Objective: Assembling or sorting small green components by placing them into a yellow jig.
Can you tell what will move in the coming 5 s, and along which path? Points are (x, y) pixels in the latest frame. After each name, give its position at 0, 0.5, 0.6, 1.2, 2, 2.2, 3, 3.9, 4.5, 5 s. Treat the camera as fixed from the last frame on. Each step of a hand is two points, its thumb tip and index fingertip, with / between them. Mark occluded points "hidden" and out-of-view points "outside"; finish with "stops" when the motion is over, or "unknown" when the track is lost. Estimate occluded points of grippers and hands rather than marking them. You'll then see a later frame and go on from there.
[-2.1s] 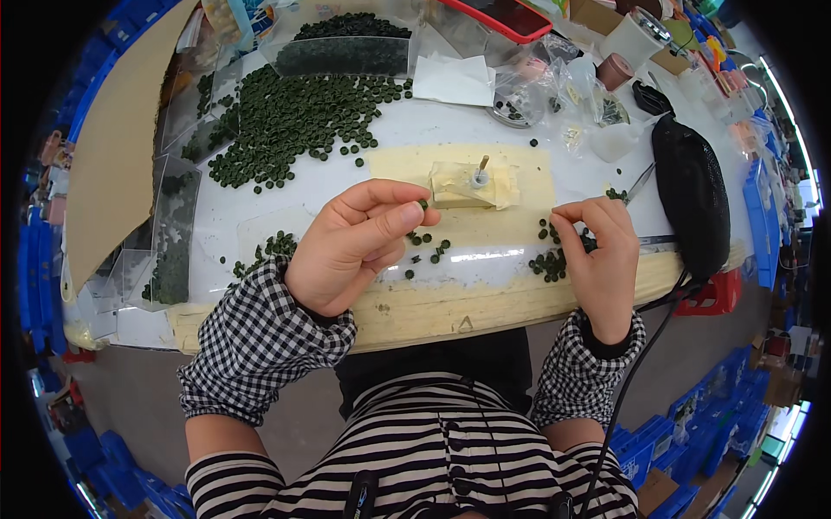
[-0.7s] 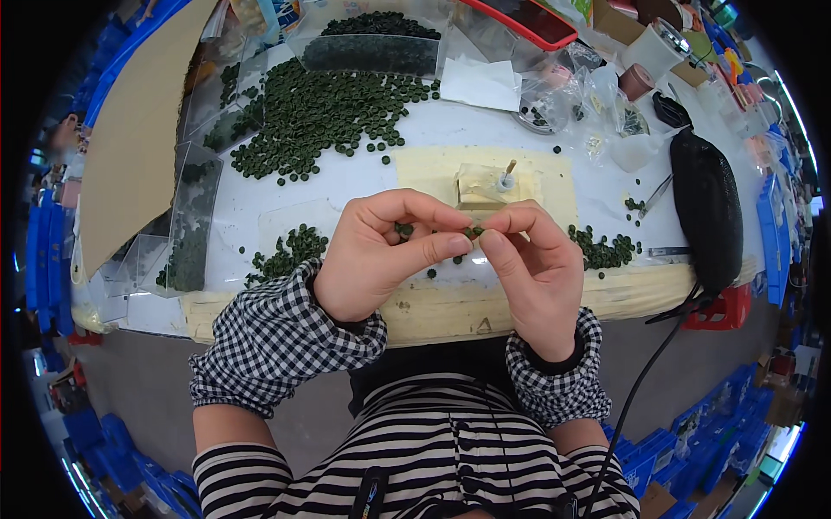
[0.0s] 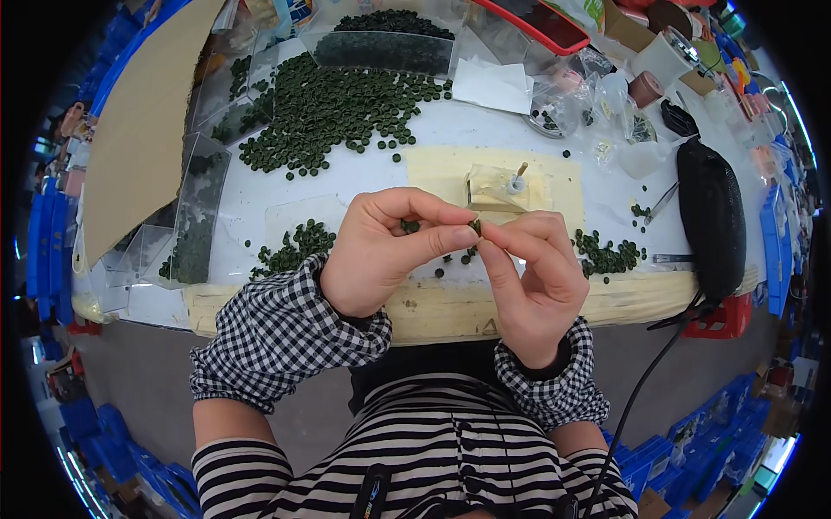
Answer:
left hand: (464, 237)/(468, 217) (461, 237)/(464, 220) (460, 242)/(465, 225) (460, 242)/(469, 223) (459, 250)/(464, 239) (460, 250)/(465, 239) (459, 251)/(465, 234) (460, 254)/(473, 230) (455, 249)/(468, 230) (455, 248)/(472, 235)
right hand: (482, 248)/(487, 226) (480, 256)/(479, 226) (482, 259)/(480, 229) (484, 259)/(486, 229) (482, 267)/(480, 241) (481, 267)/(480, 245) (482, 265)/(484, 240) (487, 263)/(490, 236) (486, 264)/(488, 236) (486, 264)/(485, 240)

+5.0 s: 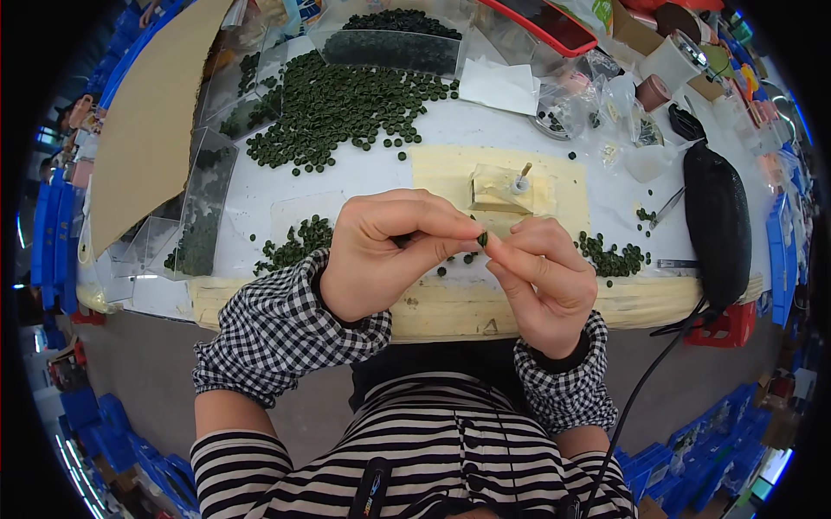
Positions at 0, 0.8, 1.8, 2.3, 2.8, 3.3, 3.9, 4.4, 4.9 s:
thin glue applicator needle: (525, 170) (525, 170) (548, 179) (563, 185) (519, 200) (512, 203) (506, 203) (531, 178) (523, 171)
left hand: (458, 247)/(474, 233) (459, 249)/(472, 234) (415, 167)/(454, 188) (433, 175)/(467, 176) (443, 200)/(479, 196) (450, 206)/(480, 192) (453, 215)/(475, 202) (448, 208)/(469, 196) (445, 204)/(466, 194)
right hand: (488, 263)/(488, 239) (491, 264)/(491, 237) (538, 174)/(544, 152) (578, 183)/(586, 171) (546, 188)/(539, 182) (537, 189)/(528, 183) (525, 188)/(520, 185) (545, 170)/(554, 164) (618, 235)/(624, 231)

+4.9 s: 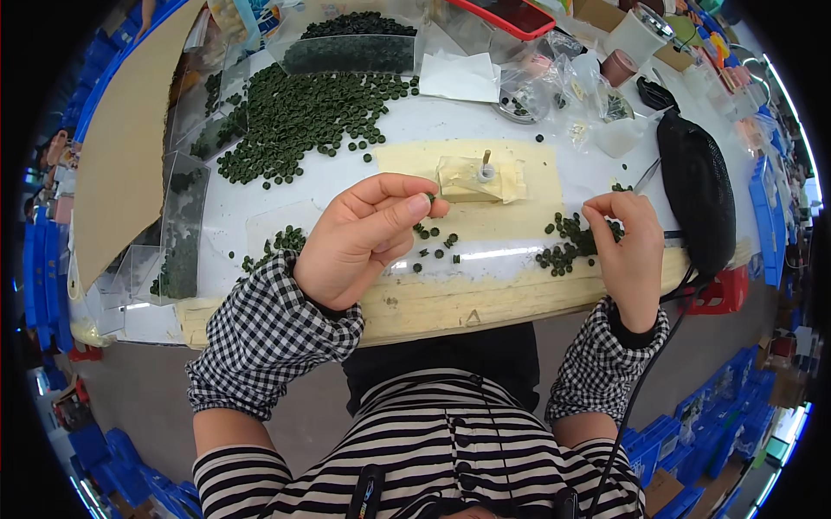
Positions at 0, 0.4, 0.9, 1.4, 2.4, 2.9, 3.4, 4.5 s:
small green disc: (430, 199) (434, 199) (437, 204) (438, 203) (445, 217) (443, 215) hidden (445, 210)
small green disc: hidden hidden hidden hidden (467, 215) (452, 213) stops
left hand: (411, 200)/(432, 188) (415, 202)/(434, 191) (418, 205)/(436, 194) (419, 205)/(438, 195) (430, 225)/(441, 208) (430, 229)/(437, 209) unknown
right hand: (593, 212)/(599, 208) (583, 201)/(589, 199) (579, 188)/(584, 183) (583, 194)/(586, 188) (473, 223)/(471, 212) (460, 224)/(460, 209) (462, 224)/(460, 210) (460, 237)/(450, 206)

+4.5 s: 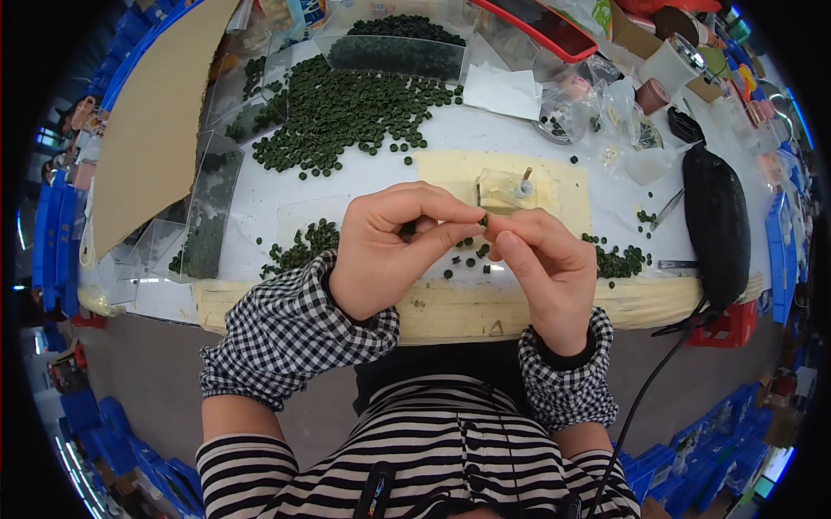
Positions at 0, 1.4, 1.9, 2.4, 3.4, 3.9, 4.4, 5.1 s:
thin glue applicator needle: (527, 175) (527, 175) (527, 175) (527, 175) (527, 175) (527, 175) (550, 177) (513, 203)
small green disc: (483, 221) (482, 229) (482, 228) (480, 230) (476, 244) hidden hidden hidden
small green disc: (487, 221) (487, 228) (487, 228) (485, 230) (478, 244) hidden hidden hidden
left hand: (461, 232)/(470, 216) (463, 240)/(476, 225) (464, 242)/(473, 225) (461, 242)/(470, 229) (462, 248)/(467, 237) (428, 176)/(453, 176) (439, 177)/(471, 178) (455, 204)/(488, 204)

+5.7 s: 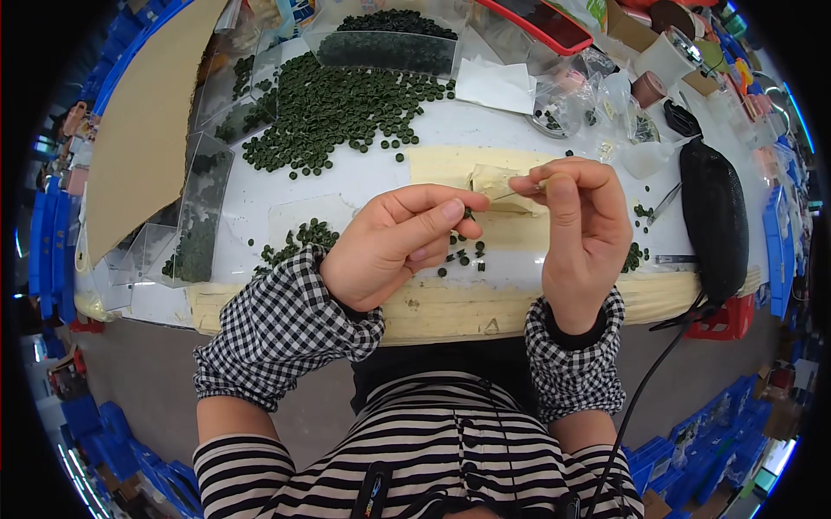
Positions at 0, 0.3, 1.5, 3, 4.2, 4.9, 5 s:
thin glue applicator needle: (521, 191) (539, 175) (524, 170) stops
left hand: (450, 204)/(481, 201) (452, 203)/(478, 194) (457, 214)/(474, 205) (458, 224)/(468, 213) (452, 229)/(460, 210) stops
right hand: (552, 180)/(547, 176) (559, 168)/(565, 164) (597, 217)/(603, 218) (488, 231)/(492, 215) (486, 247)/(481, 216) (483, 251)/(477, 221) (481, 253)/(478, 222)

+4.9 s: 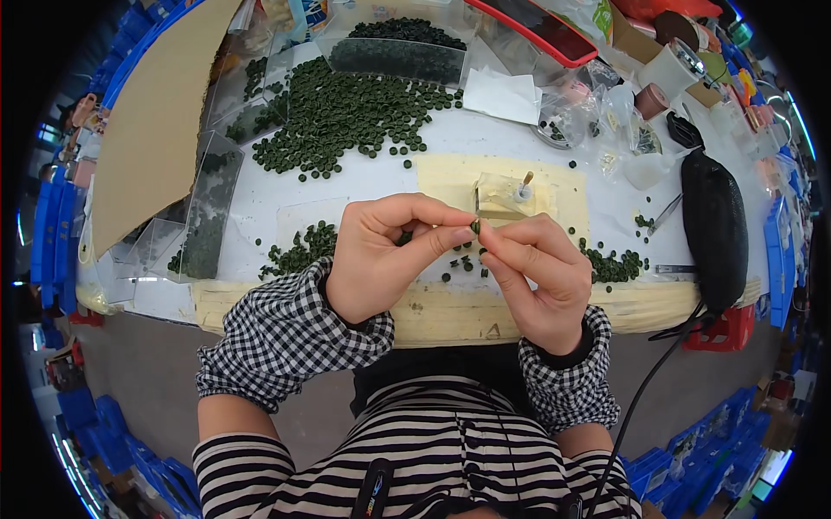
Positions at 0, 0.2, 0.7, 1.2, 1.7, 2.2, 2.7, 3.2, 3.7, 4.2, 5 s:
thin glue applicator needle: (527, 179) (527, 179) (527, 179) (527, 179) (527, 179) (527, 179) (527, 179) (527, 179) (527, 179) (526, 182) (504, 211)
small green disc: hidden hidden hidden hidden hidden hidden hidden hidden hidden (413, 198) (461, 213)
right hand: (486, 257)/(481, 227) (484, 259)/(482, 229) (484, 263)/(483, 231) (485, 263)/(481, 234) (488, 256)/(486, 226) (489, 255)/(485, 224) (484, 261)/(483, 234) (497, 248)/(495, 220) (546, 204)/(553, 177) (536, 188)/(541, 178) (528, 206)/(525, 193)

